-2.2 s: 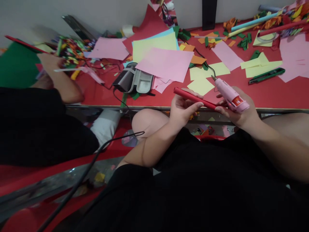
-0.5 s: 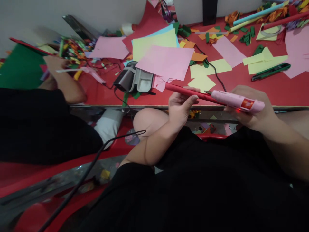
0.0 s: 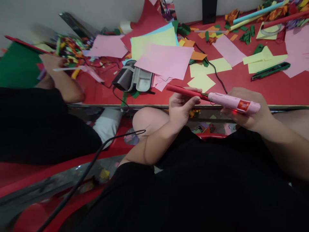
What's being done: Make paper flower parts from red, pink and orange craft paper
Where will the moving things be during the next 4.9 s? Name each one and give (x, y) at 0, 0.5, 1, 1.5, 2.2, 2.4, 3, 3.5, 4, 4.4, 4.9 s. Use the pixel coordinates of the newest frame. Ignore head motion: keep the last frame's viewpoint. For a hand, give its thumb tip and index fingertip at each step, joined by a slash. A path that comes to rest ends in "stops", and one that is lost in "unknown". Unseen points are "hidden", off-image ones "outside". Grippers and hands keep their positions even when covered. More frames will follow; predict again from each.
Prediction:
red paper tube: (203, 97) (203, 97) (202, 97) (201, 96) (200, 96) (198, 95) (196, 95) (193, 93) (191, 93) (190, 93) (188, 92)
pink hot glue gun: (233, 102) (231, 105) (231, 106) (231, 107) (228, 112) (230, 109) (231, 109) (232, 106) stops
left hand: (198, 97)/(196, 91) (200, 98)/(197, 91) (200, 99)/(197, 92) (198, 98)/(197, 91) (198, 100)/(195, 91) (198, 100)/(194, 91) (197, 99)/(194, 90) (195, 98)/(192, 89) (192, 94)/(187, 87) (191, 94)/(187, 88) (189, 94)/(185, 87)
right hand: (220, 112)/(220, 108) (217, 112)/(226, 112) (218, 111)/(227, 111) (220, 111)/(222, 110) (222, 113)/(225, 112) (224, 112)/(225, 110) (227, 111)/(231, 112) (225, 110)/(227, 109) (225, 111)/(225, 110) (225, 109)/(229, 112) (227, 110)/(226, 110)

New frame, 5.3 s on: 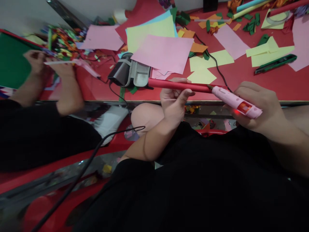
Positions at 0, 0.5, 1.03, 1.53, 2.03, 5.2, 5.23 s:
red paper tube: (186, 86) (182, 86) (180, 84) (176, 83) (176, 83) (165, 77) (165, 77)
pink hot glue gun: (237, 102) (238, 101) (238, 100) (239, 99) (239, 98) (251, 93) (251, 93)
left hand: (188, 89)/(185, 80) (183, 88)/(182, 79) (183, 86)/(181, 78) (177, 83)/(177, 77) (176, 84)/(177, 77) (158, 75)/(160, 68) (158, 75)/(159, 68)
right hand: (228, 105)/(225, 102) (230, 105)/(232, 106) (230, 105)/(233, 105) (231, 104)/(231, 103) (232, 104)/(234, 105) (236, 100)/(232, 96) (237, 99)/(232, 96)

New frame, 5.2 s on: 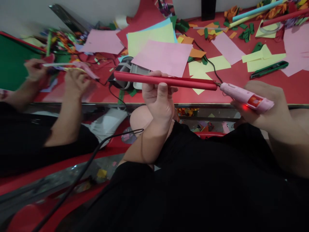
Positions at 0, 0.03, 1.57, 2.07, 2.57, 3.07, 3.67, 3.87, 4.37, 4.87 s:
red paper tube: (166, 81) (166, 81) (185, 84) (198, 92) (185, 89) (179, 87) (177, 96) (177, 101) (187, 99) (194, 98)
pink hot glue gun: (246, 97) (247, 97) hidden (293, 27) stops
left hand: (160, 79)/(160, 72) (159, 79)/(160, 72) (181, 83)/(180, 79) (202, 97)/(196, 89) (187, 90)/(182, 84) (177, 89)/(173, 83) (188, 103)/(186, 90) (196, 108)/(195, 95) (195, 112)/(192, 97) (195, 111)/(190, 98)
right hand: (233, 103)/(229, 100) (234, 102)/(229, 99) (228, 60)/(228, 45) (202, 96)/(197, 94) (208, 94)/(206, 92) (215, 89)/(216, 89) (216, 92)/(217, 94) (215, 94)/(216, 97) (220, 94)/(222, 97) (227, 95)/(225, 97)

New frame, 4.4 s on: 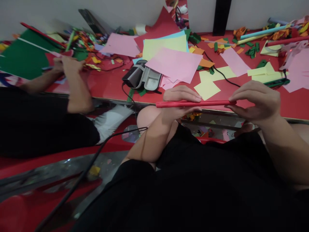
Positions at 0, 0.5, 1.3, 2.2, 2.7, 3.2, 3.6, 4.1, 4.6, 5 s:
red paper tube: (196, 104) (203, 104) (205, 100) (217, 91) (201, 100) (205, 110) (203, 99) (219, 87) (237, 67) (232, 78)
left hand: (203, 117)/(202, 103) (203, 116)/(200, 103) (202, 111)/(197, 101) (190, 99)/(191, 86) (195, 100)/(196, 90) (207, 123)/(208, 108) (198, 87)/(201, 83) (202, 83)/(201, 77) (199, 79)/(195, 78) (206, 89)/(202, 80)
right hand: (227, 102)/(229, 105) (233, 104)/(232, 105) (232, 103)/(233, 99) (242, 95)/(246, 86) (216, 107)/(214, 108) (206, 112)/(202, 110) (203, 114)/(202, 106) (235, 95)/(231, 91) (230, 83)/(228, 89) (229, 83)/(228, 92)

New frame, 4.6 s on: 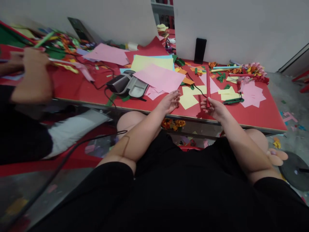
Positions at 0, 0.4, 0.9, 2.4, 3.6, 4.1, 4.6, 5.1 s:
red paper tube: (209, 86) (206, 94) (196, 95) (184, 90) stops
left hand: (181, 92)/(178, 91) (187, 100)/(184, 93) (190, 109)/(188, 95) (194, 108)/(194, 100) (190, 107)/(188, 103) (184, 103)/(185, 98) stops
right hand: (205, 97)/(203, 102) (204, 97)/(204, 104) (197, 108)/(199, 97) (196, 103)/(201, 103) (199, 110)/(201, 110) (198, 107)/(198, 106) (194, 105)/(196, 109) (194, 109)/(195, 111)

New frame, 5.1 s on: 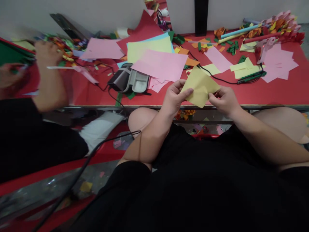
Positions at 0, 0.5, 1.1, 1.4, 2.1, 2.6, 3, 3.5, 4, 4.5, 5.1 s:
yellow paper square: (200, 87) (198, 85) (194, 83) (193, 86) (195, 86) (198, 81) (194, 88) (196, 93) (200, 81) (203, 89) (202, 89)
left hand: (193, 87)/(189, 85) (201, 92)/(198, 96) (203, 94)/(203, 99) (204, 95)/(204, 101) (204, 100)/(202, 99) (202, 96)/(202, 100) (205, 98)/(202, 102) (203, 101)/(204, 101) (199, 95)/(193, 104) (207, 102)/(200, 102) (207, 102)/(198, 105)
right hand: (205, 95)/(206, 97) (205, 89)/(210, 88) (205, 95)/(203, 94) (205, 94)/(205, 97) (207, 96)/(207, 98) (207, 95)/(206, 97) (207, 96)/(206, 98) (208, 97)/(207, 99) (205, 96)/(204, 100) (206, 98)/(206, 100) (206, 99)/(206, 102)

